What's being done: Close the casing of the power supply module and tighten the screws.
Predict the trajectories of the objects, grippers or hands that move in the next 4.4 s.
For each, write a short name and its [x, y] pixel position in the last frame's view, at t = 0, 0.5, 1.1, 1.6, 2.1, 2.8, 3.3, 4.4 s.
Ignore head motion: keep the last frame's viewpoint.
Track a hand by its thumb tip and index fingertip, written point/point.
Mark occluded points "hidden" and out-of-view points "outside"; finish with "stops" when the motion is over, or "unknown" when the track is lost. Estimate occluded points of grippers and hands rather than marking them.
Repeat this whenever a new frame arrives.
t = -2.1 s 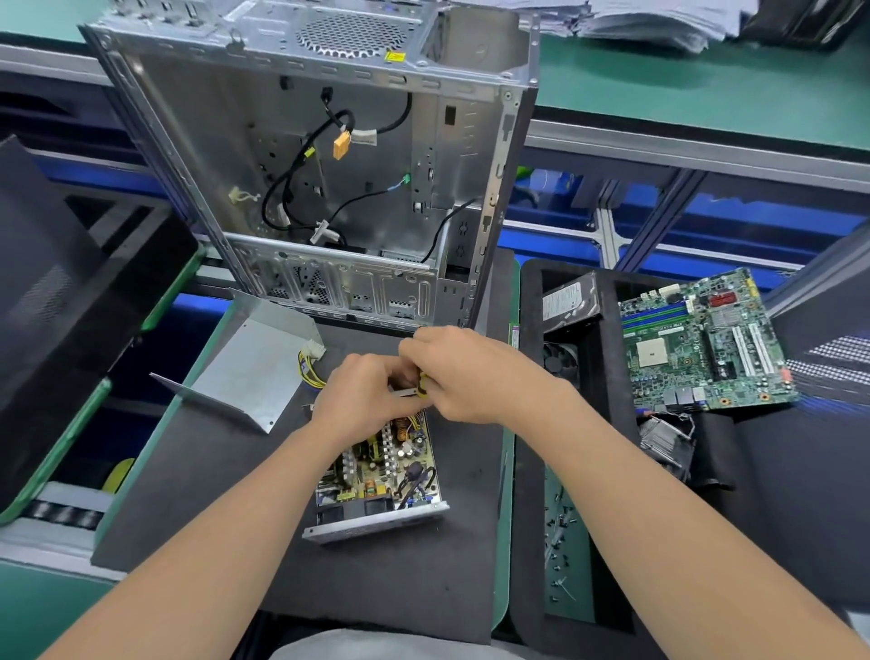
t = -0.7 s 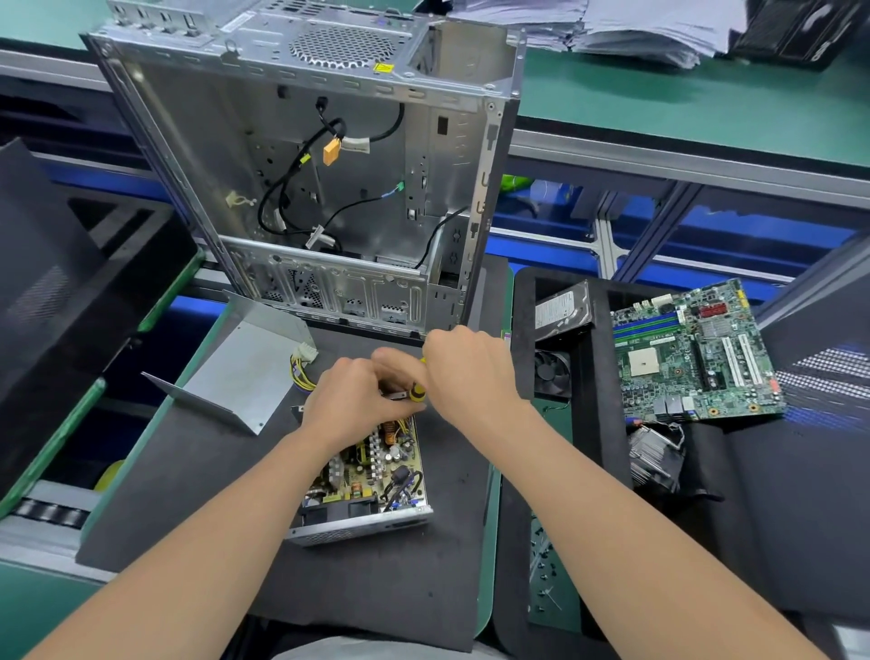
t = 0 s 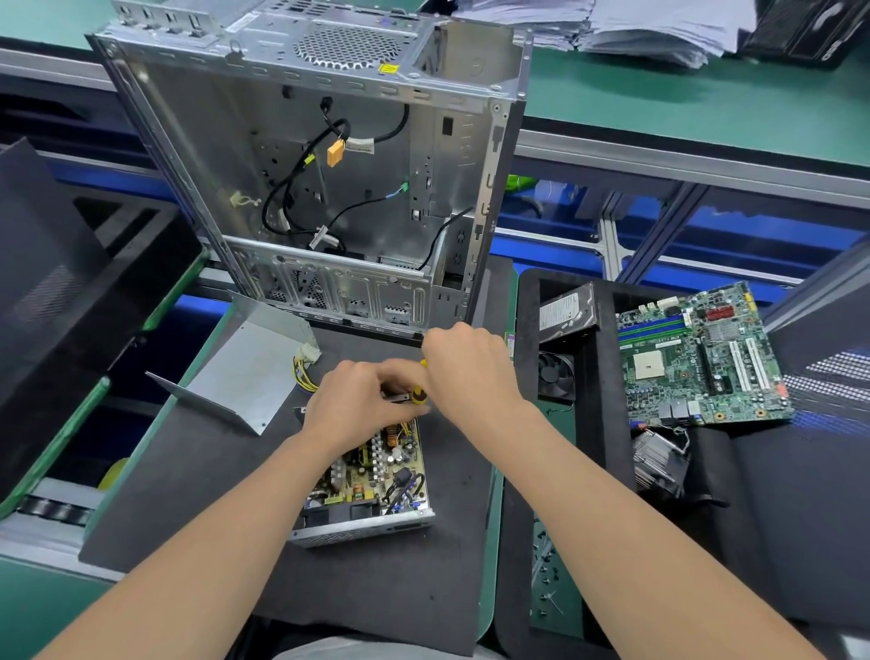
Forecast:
yellow and black screwdriver: [419, 392] [412, 397] [421, 371] [420, 371] [419, 372] [424, 460] [468, 358] [427, 377]
left hand: [426, 406]/[412, 393] [417, 404]/[411, 401] [419, 403]/[409, 402] [423, 405]/[415, 399] [421, 405]/[414, 400] [416, 402]/[417, 391] [396, 406]/[418, 396] [390, 409]/[405, 395]
right hand: [396, 358]/[447, 367] [406, 380]/[414, 369] [389, 369]/[421, 371] [394, 364]/[442, 375] [405, 368]/[408, 364] [451, 435]/[431, 425] [450, 374]/[453, 373] [419, 394]/[418, 368]

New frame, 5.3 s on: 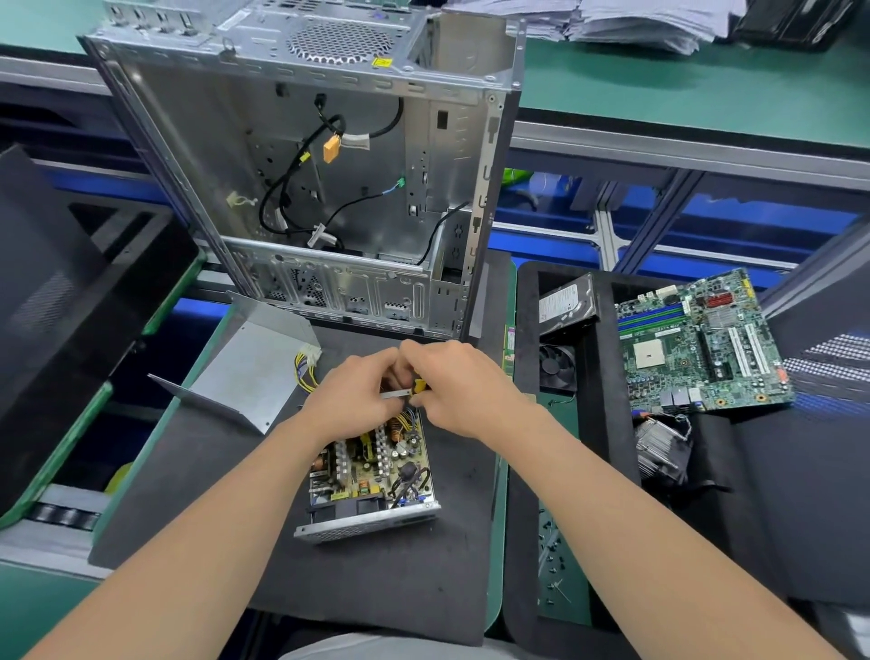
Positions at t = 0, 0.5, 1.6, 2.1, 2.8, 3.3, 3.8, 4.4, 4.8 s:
yellow and black screwdriver: [420, 385] [454, 365] [445, 380] [449, 399] [413, 375] [445, 385] [435, 452] [444, 445] [450, 468]
power supply unit with circuit board and wires: [368, 468] [367, 467] [373, 476] [371, 471] [369, 477] [372, 475] [369, 456] [370, 448] [380, 440]
left hand: [400, 406]/[404, 389] [359, 401]/[353, 395] [400, 403]/[385, 407] [397, 419]/[400, 401] [411, 410]/[398, 369] [414, 414]/[367, 406] [386, 377]/[366, 394] [417, 377]/[369, 379] [416, 366]/[391, 364]
right hand: [414, 397]/[417, 375] [441, 374]/[452, 335] [436, 375]/[450, 389] [396, 372]/[420, 380] [386, 391]/[394, 392] [426, 380]/[428, 388] [411, 474]/[429, 467] [416, 474]/[455, 463] [440, 492]/[436, 472]

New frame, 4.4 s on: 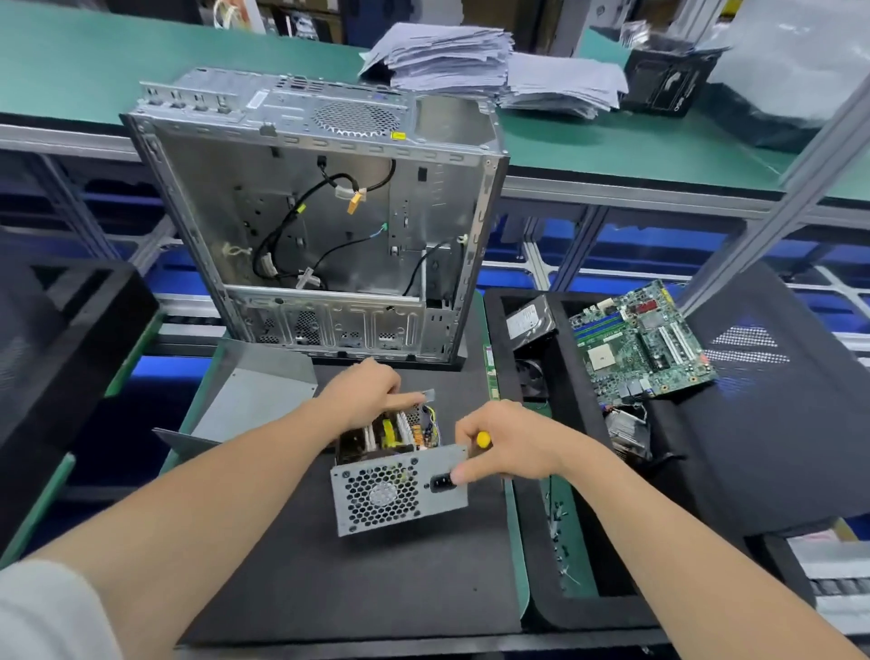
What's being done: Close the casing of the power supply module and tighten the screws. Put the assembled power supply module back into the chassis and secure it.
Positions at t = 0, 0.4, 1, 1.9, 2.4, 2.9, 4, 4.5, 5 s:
yellow and black screwdriver: [483, 440] [475, 463] [480, 421] [462, 449] stops
power supply unit with circuit board and wires: [394, 465] [401, 457] [405, 453] [402, 457] [401, 459] [403, 457] [403, 457] [407, 462] [420, 474]
grey metal power supply cover: [252, 404] [252, 404] [252, 404] [249, 405] [237, 377] [276, 353] [446, 318] [463, 312] [403, 330]
left hand: [423, 396]/[377, 405] [425, 384]/[398, 388] [361, 394]/[373, 394] [253, 447]/[243, 455] [236, 394]/[195, 400] [269, 302]/[254, 326] [341, 349]/[347, 351] [395, 393]/[407, 390] [351, 341]/[358, 359]
right hand: [448, 477]/[481, 461] [464, 495]/[458, 477] [465, 429]/[464, 416] [360, 392]/[355, 380] [357, 388]/[390, 419] [379, 375]/[378, 347] [493, 325]/[460, 346] [498, 338]/[474, 337] [510, 324]/[457, 356]

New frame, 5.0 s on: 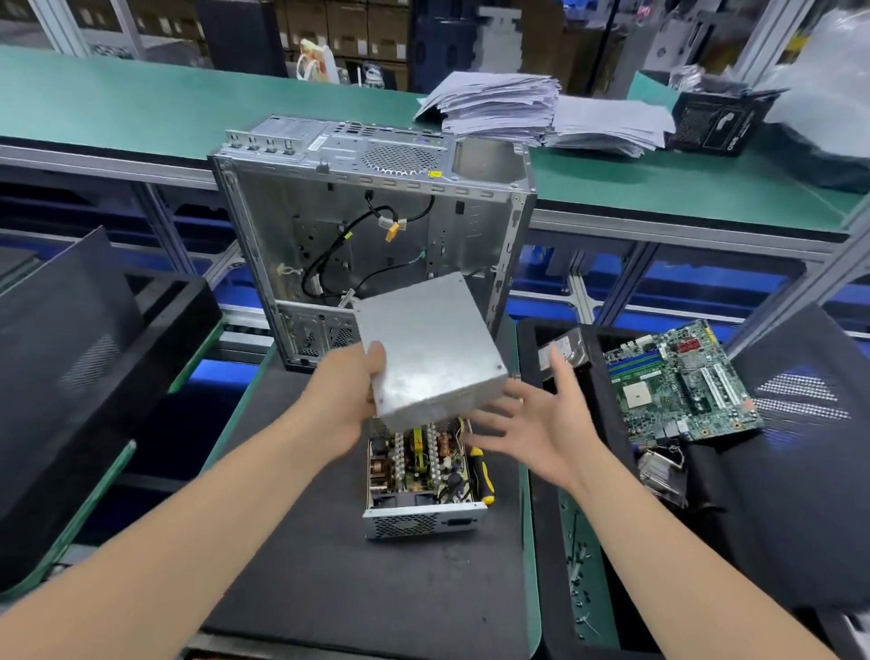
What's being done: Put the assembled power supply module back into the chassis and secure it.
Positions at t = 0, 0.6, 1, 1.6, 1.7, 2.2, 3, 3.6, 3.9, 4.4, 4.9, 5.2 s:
power supply unit with circuit board and wires: [421, 475] [421, 475] [421, 475] [421, 475] [421, 475] [421, 475] [421, 475] [421, 475] [421, 475] [378, 479] [360, 481] [350, 484]
grey metal power supply cover: [430, 350] [436, 409] [434, 408] [426, 389] [416, 372] [367, 368] [372, 365] [341, 305] [340, 305] [345, 303] [332, 315] [335, 328]
left hand: [379, 356]/[384, 373] [436, 349]/[410, 366] [430, 347]/[422, 355] [392, 370]/[402, 380] [380, 359]/[389, 370] [335, 362]/[344, 373] [345, 355]/[356, 370] [308, 296]/[325, 322] [308, 297]/[326, 325] [310, 294]/[321, 320] [299, 311]/[313, 336] [302, 326]/[321, 347]
right hand: [531, 351]/[480, 379] [502, 369]/[469, 395] [479, 404]/[466, 402] [488, 359]/[464, 391] [491, 374]/[473, 385] [472, 523]/[453, 383] [456, 375]/[446, 379] [410, 400]/[408, 391] [413, 404]/[403, 401] [348, 420]/[362, 382] [327, 415]/[322, 419] [314, 413]/[315, 386]

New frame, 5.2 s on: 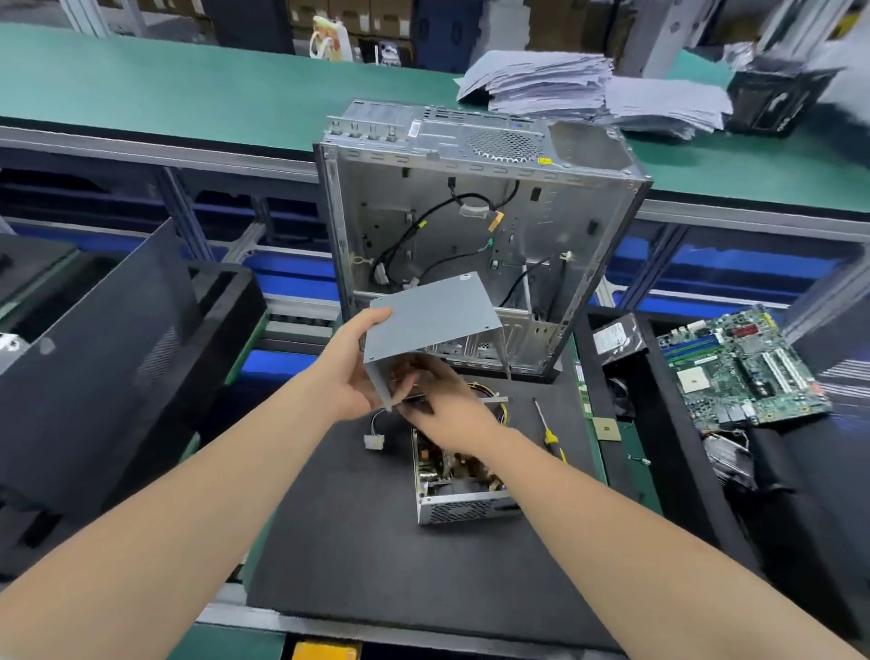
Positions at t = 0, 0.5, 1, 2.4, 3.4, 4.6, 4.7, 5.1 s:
power supply unit with circuit board and wires: [459, 474] [483, 485] [483, 485] [483, 485] [480, 479] [471, 483] stops
grey metal power supply cover: [432, 320] [473, 375] [479, 417] [476, 432] [470, 447] [463, 464] stops
left hand: [401, 317]/[410, 339] [445, 360]/[443, 379] [443, 412]/[444, 425] [438, 426]/[426, 446] [421, 417]/[437, 439] [404, 418]/[413, 427] [395, 420]/[395, 434] [397, 432]/[421, 449]
right hand: [401, 404]/[396, 377] [539, 358]/[504, 398] [514, 419]/[502, 419] [511, 432]/[506, 437] [509, 420]/[502, 439] [514, 443]/[517, 462] [514, 460]/[534, 479] [478, 405]/[489, 441]

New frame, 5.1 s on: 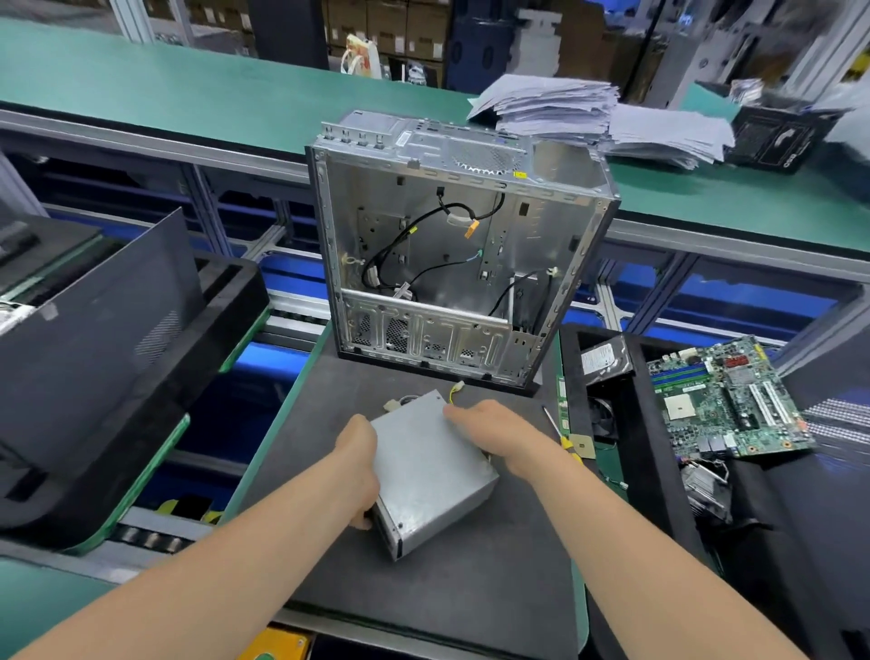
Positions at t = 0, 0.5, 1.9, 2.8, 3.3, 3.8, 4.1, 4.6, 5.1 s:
power supply unit with circuit board and wires: [430, 483] [425, 424] [421, 426] stops
grey metal power supply cover: [428, 465] [427, 433] [422, 438] stops
left hand: [366, 425]/[387, 443] [368, 390]/[371, 365] [384, 417]/[376, 387] [382, 390]/[382, 375] [382, 401]/[368, 366] [401, 413]/[400, 388] [414, 410]/[407, 385] [414, 400]/[382, 368] [405, 387]/[384, 383]
right hand: [447, 405]/[457, 442] [479, 368]/[471, 416] [457, 395]/[470, 380] [462, 386]/[462, 396] [459, 395]/[468, 379] [452, 380]/[467, 384] [448, 386]/[459, 386] [451, 384]/[454, 385] [462, 382]/[449, 387]

